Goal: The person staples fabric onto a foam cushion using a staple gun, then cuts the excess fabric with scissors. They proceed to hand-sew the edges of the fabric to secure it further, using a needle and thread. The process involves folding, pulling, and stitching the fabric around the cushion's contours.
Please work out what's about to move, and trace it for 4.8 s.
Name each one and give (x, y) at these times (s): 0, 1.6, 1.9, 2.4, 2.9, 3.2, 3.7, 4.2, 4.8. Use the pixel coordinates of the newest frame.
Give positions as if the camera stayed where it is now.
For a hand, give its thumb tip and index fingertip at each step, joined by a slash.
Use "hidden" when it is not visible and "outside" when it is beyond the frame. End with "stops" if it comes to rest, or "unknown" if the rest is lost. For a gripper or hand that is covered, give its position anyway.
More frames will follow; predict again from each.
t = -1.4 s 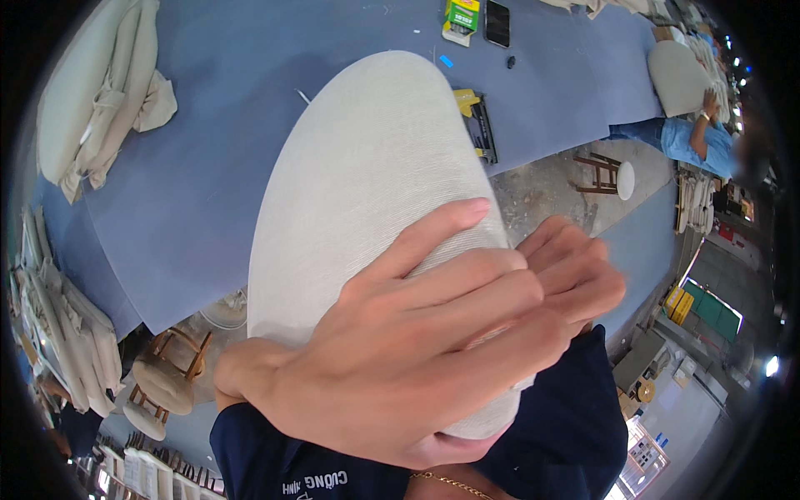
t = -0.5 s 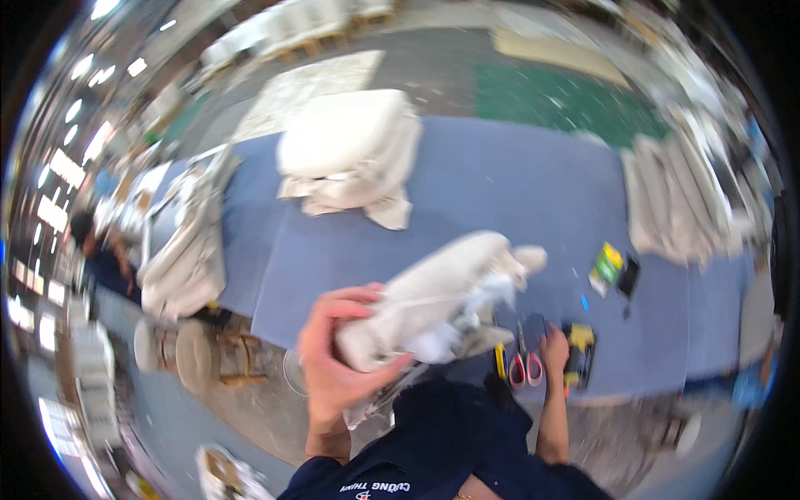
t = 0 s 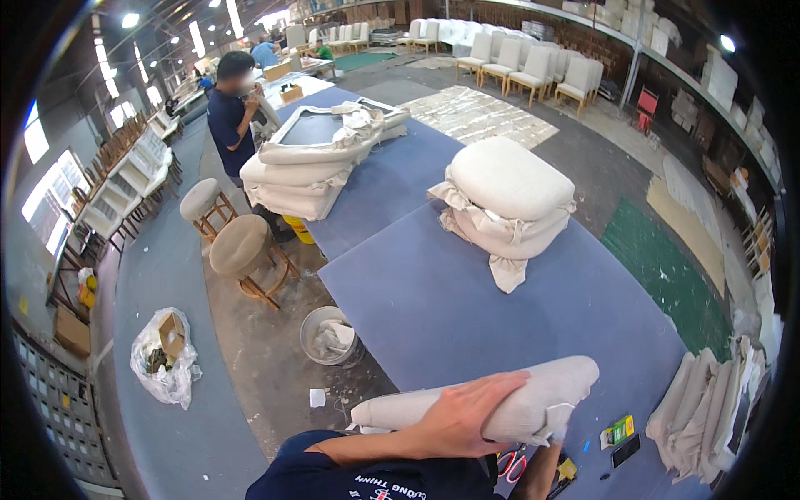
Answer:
beige fabric-covered seat cushion: (488, 403) (586, 332) (579, 348) (577, 330) (565, 313) (540, 303) (544, 309) (557, 326) (562, 344)
yellow pneumatic staple gun: (565, 472) (565, 472) (565, 472) (565, 472) (565, 472) (565, 472) (558, 481) (555, 426) (524, 409)
left hand: (511, 439)/(527, 378) (521, 366)/(555, 323) (513, 362)/(553, 331) (532, 325)/(549, 312) (519, 294)/(521, 262) (514, 275)/(506, 235) (512, 297)/(525, 258) (519, 335)/(548, 307) (512, 351)/(549, 324)
right hand: (579, 376)/(563, 372) (540, 360)/(549, 350) (526, 383)/(516, 381) (531, 344)/(528, 336) (505, 312)/(501, 305) (550, 424)/(563, 421) (548, 486)/(563, 486) (540, 429)/(546, 425) (484, 411)/(501, 403)

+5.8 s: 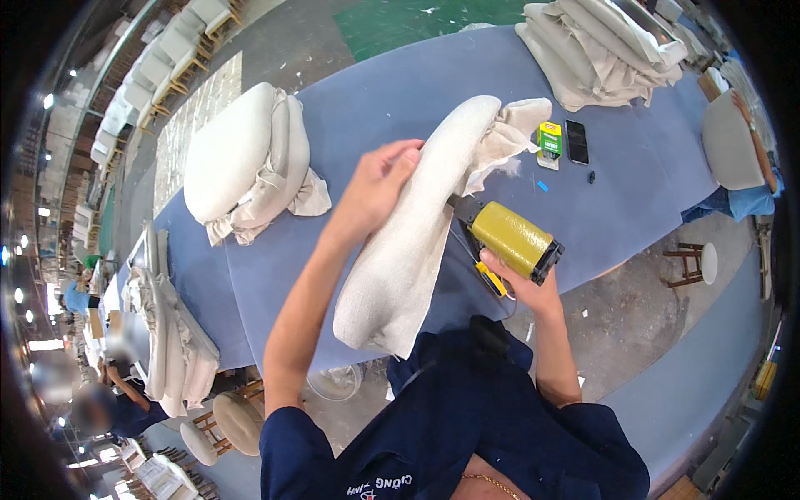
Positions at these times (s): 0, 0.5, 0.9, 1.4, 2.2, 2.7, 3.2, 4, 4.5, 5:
beige fabric-covered seat cushion: (425, 212) (380, 178) (381, 177) (403, 180) (380, 186) (388, 192) (384, 203) (391, 206) (373, 206) (352, 215)
yellow pneumatic staple gun: (510, 241) (419, 195) (427, 198) (425, 240) (409, 235) (410, 264) (424, 279) (410, 301) (405, 293) (377, 301)
left hand: (411, 149)/(420, 148) (347, 179)/(331, 148) (356, 195)/(347, 146) (356, 220)/(368, 152) (340, 220)/(321, 177) (343, 246)/(345, 183) (325, 230)/(328, 214) (338, 280)/(342, 216) (321, 250)/(315, 216) (328, 274)/(315, 227)
right hand: (479, 259)/(491, 242) (402, 218)/(407, 199) (404, 222)/(407, 204) (403, 256)/(402, 240) (389, 261)/(394, 237) (392, 285)/(391, 267) (406, 291)/(405, 274) (393, 314)/(390, 294) (394, 303)/(401, 283) (372, 308)/(380, 287)

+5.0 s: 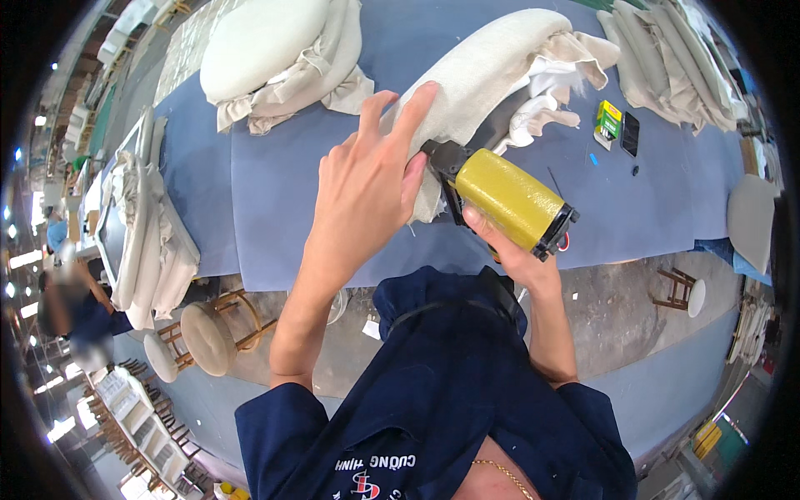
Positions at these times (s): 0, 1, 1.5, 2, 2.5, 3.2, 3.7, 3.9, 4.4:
beige fabric-covered seat cushion: (481, 94) (496, 102) (502, 109) (496, 107) (503, 125) (541, 112) (564, 137) (559, 129) (544, 132)
yellow pneumatic staple gun: (506, 200) (481, 247) (488, 264) (540, 252) (585, 207) (597, 227) stops
yellow-handled screwdriver: (531, 226) (531, 226) (531, 226) (531, 226) (531, 226) (574, 263) hidden (709, 171) (705, 174)
left hand: (414, 159)/(430, 91) (414, 155)/(438, 112) (425, 158)/(448, 115) (448, 219)/(448, 122) (503, 202)/(457, 121) (565, 177)/(547, 94) (589, 196)/(583, 121) (592, 198)/(587, 126) (554, 178)/(546, 126)
right hand: (460, 215)/(467, 194) (448, 262)/(454, 237) (450, 281)/(453, 253) (508, 257)/(522, 234) (584, 222)/(591, 208) (570, 253)/(572, 248) unknown

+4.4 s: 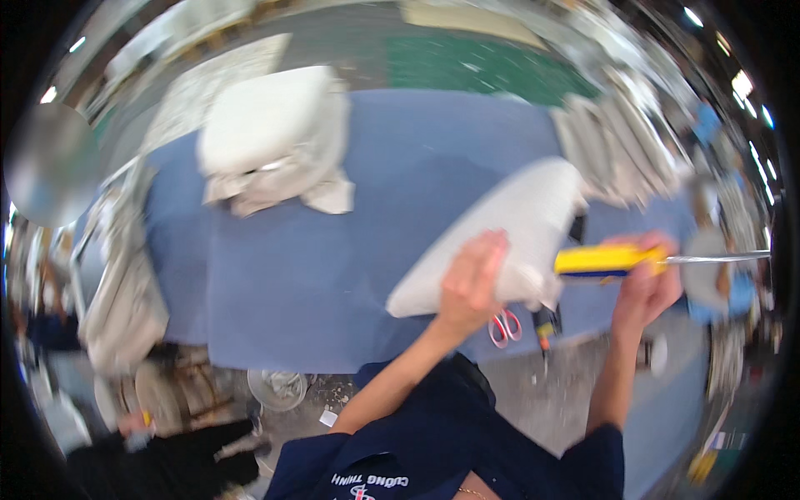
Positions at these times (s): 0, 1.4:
beige fabric-covered seat cushion: (500, 244) (415, 310)
yellow-handled screwdriver: (619, 261) (518, 341)
left hand: (507, 280)/(502, 240) (412, 284)/(414, 268)
right hand: (656, 268)/(653, 232) (504, 328)/(511, 311)

